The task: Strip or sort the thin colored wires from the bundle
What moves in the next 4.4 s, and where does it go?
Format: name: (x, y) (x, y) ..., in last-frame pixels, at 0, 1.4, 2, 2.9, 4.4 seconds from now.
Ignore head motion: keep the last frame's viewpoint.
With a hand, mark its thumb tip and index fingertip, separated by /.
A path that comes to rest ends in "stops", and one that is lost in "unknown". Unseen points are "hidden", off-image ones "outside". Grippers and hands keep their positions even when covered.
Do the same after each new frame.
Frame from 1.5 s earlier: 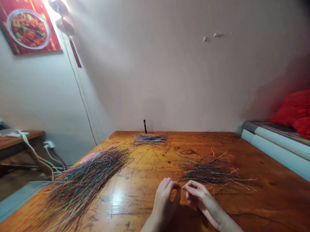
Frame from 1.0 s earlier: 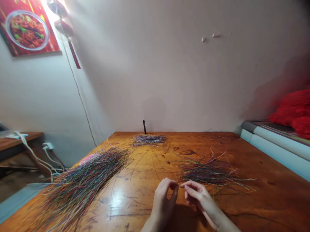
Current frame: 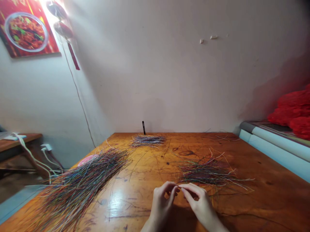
right hand: (182, 189)/(177, 188) (185, 191)/(180, 189) (184, 190)/(181, 193) stops

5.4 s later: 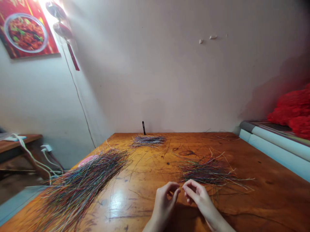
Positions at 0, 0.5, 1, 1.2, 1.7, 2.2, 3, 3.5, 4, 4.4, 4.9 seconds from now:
left hand: (180, 190)/(182, 190) (180, 190)/(181, 191) (178, 189)/(180, 192) (178, 189)/(180, 191) (179, 189)/(182, 193) (180, 191)/(184, 194) (178, 185)/(178, 187) (184, 190)/(186, 196) stops
right hand: (183, 186)/(184, 192) (183, 185)/(184, 189) (187, 182)/(187, 187) (185, 183)/(186, 188) (182, 190)/(180, 190) (181, 190)/(180, 195) (183, 192)/(183, 196) (183, 196)/(180, 200) (184, 193)/(182, 197) stops

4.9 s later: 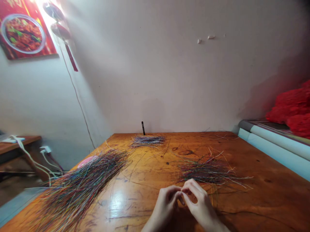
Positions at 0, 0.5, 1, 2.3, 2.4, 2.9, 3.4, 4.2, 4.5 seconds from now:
left hand: (183, 191)/(188, 195) (183, 193)/(187, 194) (181, 190)/(184, 197) (173, 193)/(177, 195) (173, 194)/(178, 195) (180, 191)/(184, 191) (180, 190)/(181, 193) (176, 192)/(180, 208) (176, 193)/(180, 208)
right hand: (183, 192)/(183, 197) (182, 192)/(183, 198) (182, 191)/(182, 195) (183, 194)/(181, 199) (183, 195)/(181, 199) (183, 192)/(182, 199) (182, 188)/(183, 194) (182, 187)/(183, 190) (182, 187)/(182, 188)

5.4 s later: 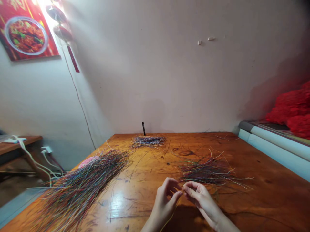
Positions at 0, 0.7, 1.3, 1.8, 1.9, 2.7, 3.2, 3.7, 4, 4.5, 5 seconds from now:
thin yellow wire: (182, 191) (182, 190) (183, 191) (181, 190) (181, 191) (186, 182) (190, 178) (193, 177) (193, 177) (194, 175) (196, 174)
left hand: (183, 191)/(180, 189) (181, 192)/(182, 195) (180, 194)/(181, 199) (181, 194)/(182, 199) (180, 194)/(182, 199) (177, 190)/(178, 197) (170, 187)/(174, 192) (170, 192)/(176, 195) (170, 194)/(176, 194) (170, 197)/(178, 196) (170, 200)/(176, 194)
right hand: (184, 187)/(184, 189) (182, 188)/(182, 191) (182, 188)/(184, 193) (181, 189)/(183, 193) (181, 189)/(182, 193) (189, 180)/(190, 183) (193, 176)/(196, 173) (196, 175)/(200, 167) (196, 176)/(199, 169) (196, 176)/(198, 174) (198, 175)/(199, 175)

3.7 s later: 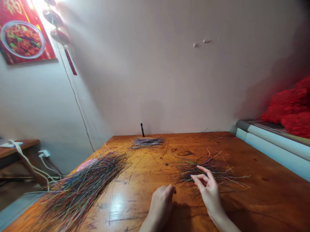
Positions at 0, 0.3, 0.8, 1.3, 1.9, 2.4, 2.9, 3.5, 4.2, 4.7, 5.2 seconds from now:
thin yellow wire: (191, 177) (191, 177) (192, 175) (194, 174) (194, 172) (197, 173) (201, 172) hidden hidden hidden hidden
thin orange-red wire: hidden hidden hidden hidden hidden hidden hidden hidden hidden (102, 183) (156, 185)
left hand: (169, 193)/(175, 196) (169, 194)/(175, 195) (169, 198)/(177, 196) (169, 200)/(175, 194) (168, 198)/(174, 193) (168, 199)/(173, 194) (168, 199)/(172, 194) (144, 186)/(145, 175) (126, 189)/(125, 184) (99, 193)/(103, 182) (150, 187)/(158, 188)
right hand: (194, 175)/(198, 167) (194, 176)/(197, 169) (194, 176)/(196, 174) (196, 174)/(197, 175) (196, 173)/(199, 167) (197, 174)/(198, 173) (201, 172)/(203, 170) (197, 176)/(197, 171) (189, 191)/(182, 187) (188, 191)/(182, 186) (185, 187)/(183, 176)

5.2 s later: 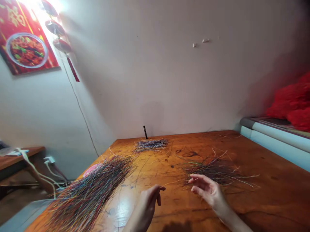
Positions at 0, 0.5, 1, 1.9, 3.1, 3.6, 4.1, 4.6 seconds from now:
thin orange-red wire: (164, 188) (194, 182) (191, 183) (192, 186) (192, 186) (192, 187) (192, 188) (191, 189)
left hand: (159, 190)/(166, 190) (191, 190)/(194, 179) (188, 190)/(192, 189) (190, 188)/(194, 192) (189, 189)/(190, 190) (190, 190)/(192, 194) (193, 192)/(194, 199) (193, 191)/(192, 199)
right hand: (194, 189)/(191, 178) (194, 184)/(193, 189) (194, 183)/(191, 186) (194, 183)/(193, 185) (194, 183)/(192, 186) (193, 183)/(195, 194) (192, 187)/(197, 197) (191, 188)/(196, 198)

